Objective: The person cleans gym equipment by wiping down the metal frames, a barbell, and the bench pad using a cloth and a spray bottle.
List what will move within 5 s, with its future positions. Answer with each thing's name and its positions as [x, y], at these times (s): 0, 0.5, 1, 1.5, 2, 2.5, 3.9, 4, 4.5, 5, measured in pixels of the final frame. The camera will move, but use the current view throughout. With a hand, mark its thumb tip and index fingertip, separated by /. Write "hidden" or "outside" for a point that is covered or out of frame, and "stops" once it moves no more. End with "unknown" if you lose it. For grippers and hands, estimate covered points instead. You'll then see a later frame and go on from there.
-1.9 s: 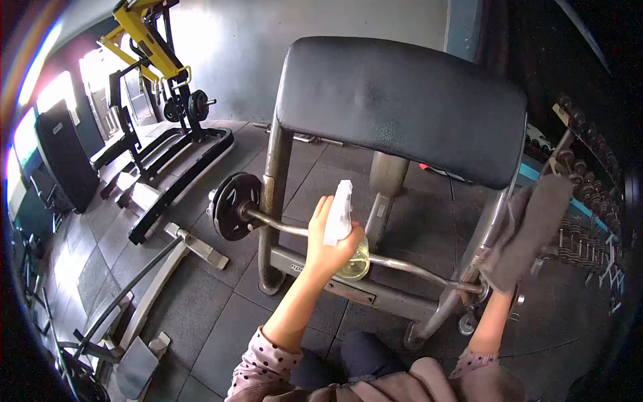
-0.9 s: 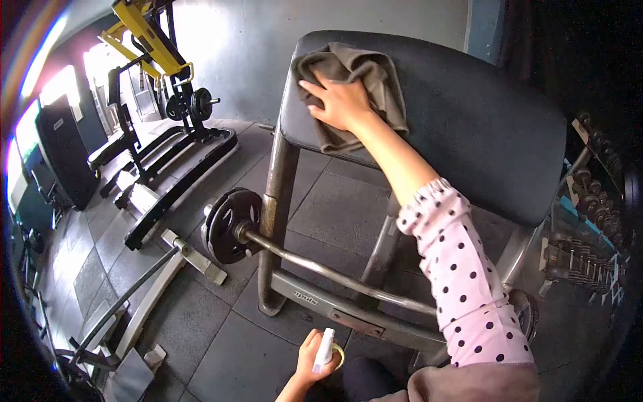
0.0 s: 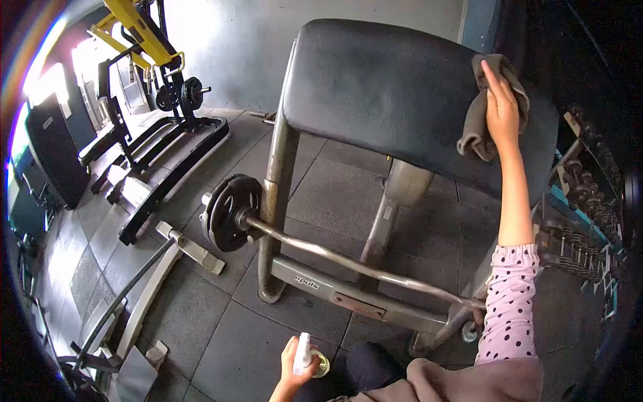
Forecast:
spray bottle with white nozzle and yellow liquid: [309, 358] [274, 286] [263, 246] [261, 255] [266, 248] [240, 264] [223, 255] [223, 254] [223, 255] [247, 247]
gray-brown cleaning cloth: [492, 107] [503, 70] [404, 52] [360, 52] [530, 126] [353, 57] [296, 93] [294, 94] [409, 99] [349, 62]
left hand: [316, 359]/[310, 346] [287, 289]/[282, 271] [272, 246]/[269, 227] [267, 254]/[264, 236] [270, 248]/[266, 220] [247, 262]/[241, 247] [231, 252]/[223, 235] [229, 252]/[221, 236] [229, 252]/[223, 236] [254, 245]/[249, 227]
right hand: [491, 88]/[484, 62] [502, 47]/[538, 33] [374, 18]/[374, 8] [368, 13]/[375, 17] [535, 76]/[534, 78] [328, 11]/[328, 8] [273, 83]/[275, 58] [276, 100]/[271, 69] [411, 87]/[419, 56] [345, 41]/[344, 19]

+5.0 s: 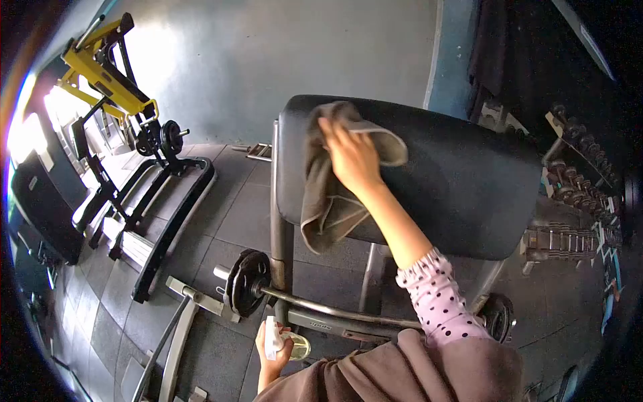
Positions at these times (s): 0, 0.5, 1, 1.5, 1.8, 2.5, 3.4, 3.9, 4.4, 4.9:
spray bottle with white nozzle and yellow liquid: [283, 342] [286, 338] [280, 345] [296, 332] [304, 333] [307, 328] [314, 329] [308, 331] [332, 327] [378, 302]
gray-brown cleaning cloth: [340, 173] [489, 216] [315, 211] [418, 252] [477, 262] [499, 205] [453, 227] [445, 185] [424, 239] [467, 290]
left hand: [288, 339]/[280, 326] [291, 335]/[286, 323] [283, 345]/[276, 333] [300, 332]/[296, 316] [308, 333]/[303, 319] [312, 329]/[308, 314] [318, 328]/[316, 316] [314, 331]/[310, 317] [341, 331]/[340, 317] [387, 300]/[384, 291]
right hand: [332, 144]/[329, 118] [512, 191]/[519, 178] [297, 213]/[292, 184] [428, 254]/[431, 235] [483, 264]/[494, 248] [524, 187]/[531, 172] [455, 221]/[465, 194] [450, 145]/[451, 122] [424, 235]/[428, 212] [458, 301]/[468, 279]

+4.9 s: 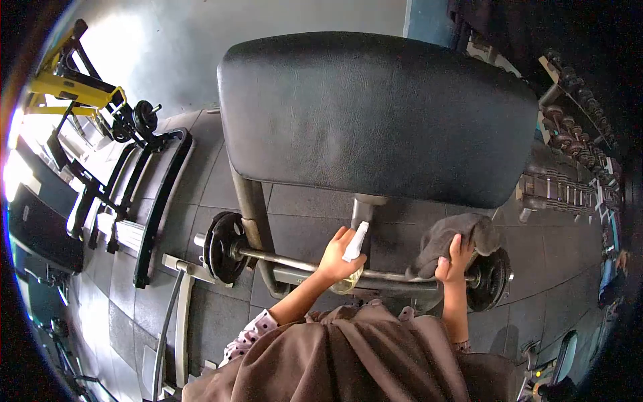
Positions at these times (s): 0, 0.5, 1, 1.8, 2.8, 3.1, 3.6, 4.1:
spray bottle with white nozzle and yellow liquid: [351, 257] [311, 286] [282, 302] [273, 305] [271, 313] [271, 314] [271, 322] [272, 328]
gray-brown cleaning cloth: [452, 244] [375, 218] [364, 218] [365, 207] [359, 220] [355, 208] stops
left hand: [361, 255]/[356, 245] [320, 286]/[315, 273] [289, 299]/[282, 287] [280, 303]/[271, 292] [277, 309]/[267, 297] [277, 311]/[267, 297] [277, 318]/[266, 306] [277, 325]/[267, 313]
right hand: [443, 257]/[453, 231] [366, 218]/[358, 202] [349, 201]/[346, 184] [344, 191]/[339, 176] [362, 200]/[350, 188] [364, 202]/[361, 189] [368, 196]/[378, 188] [401, 197]/[385, 177]

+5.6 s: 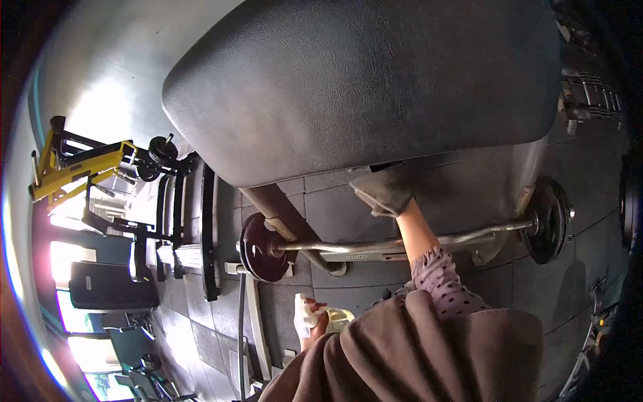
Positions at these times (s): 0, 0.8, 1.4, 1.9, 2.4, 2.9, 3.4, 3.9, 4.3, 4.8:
spray bottle with white nozzle and yellow liquid: [318, 318] [312, 325] [310, 314] [306, 327] [303, 337] [319, 307] [316, 306] [325, 302] [321, 295] [326, 289]
gray-brown cleaning cloth: [385, 190] [385, 180] [450, 218] [351, 262] [323, 261] [377, 257] [395, 256] [358, 248] [427, 245] [469, 245]
left hand: [325, 312]/[317, 305] [319, 321]/[306, 308] [315, 311]/[304, 298] [310, 323]/[299, 313] [307, 332]/[295, 322] [324, 303]/[313, 290] [320, 303]/[310, 288] [330, 297]/[320, 283] [328, 291]/[318, 276] [332, 286]/[323, 270]
right hand: [386, 165]/[369, 165] [375, 160]/[364, 154] [446, 272]/[431, 247] [348, 255]/[343, 238] [304, 248]/[321, 247] [389, 252]/[389, 229] [388, 253]/[389, 233] [358, 247]/[373, 236] [446, 254]/[442, 232] [481, 234]/[484, 220]

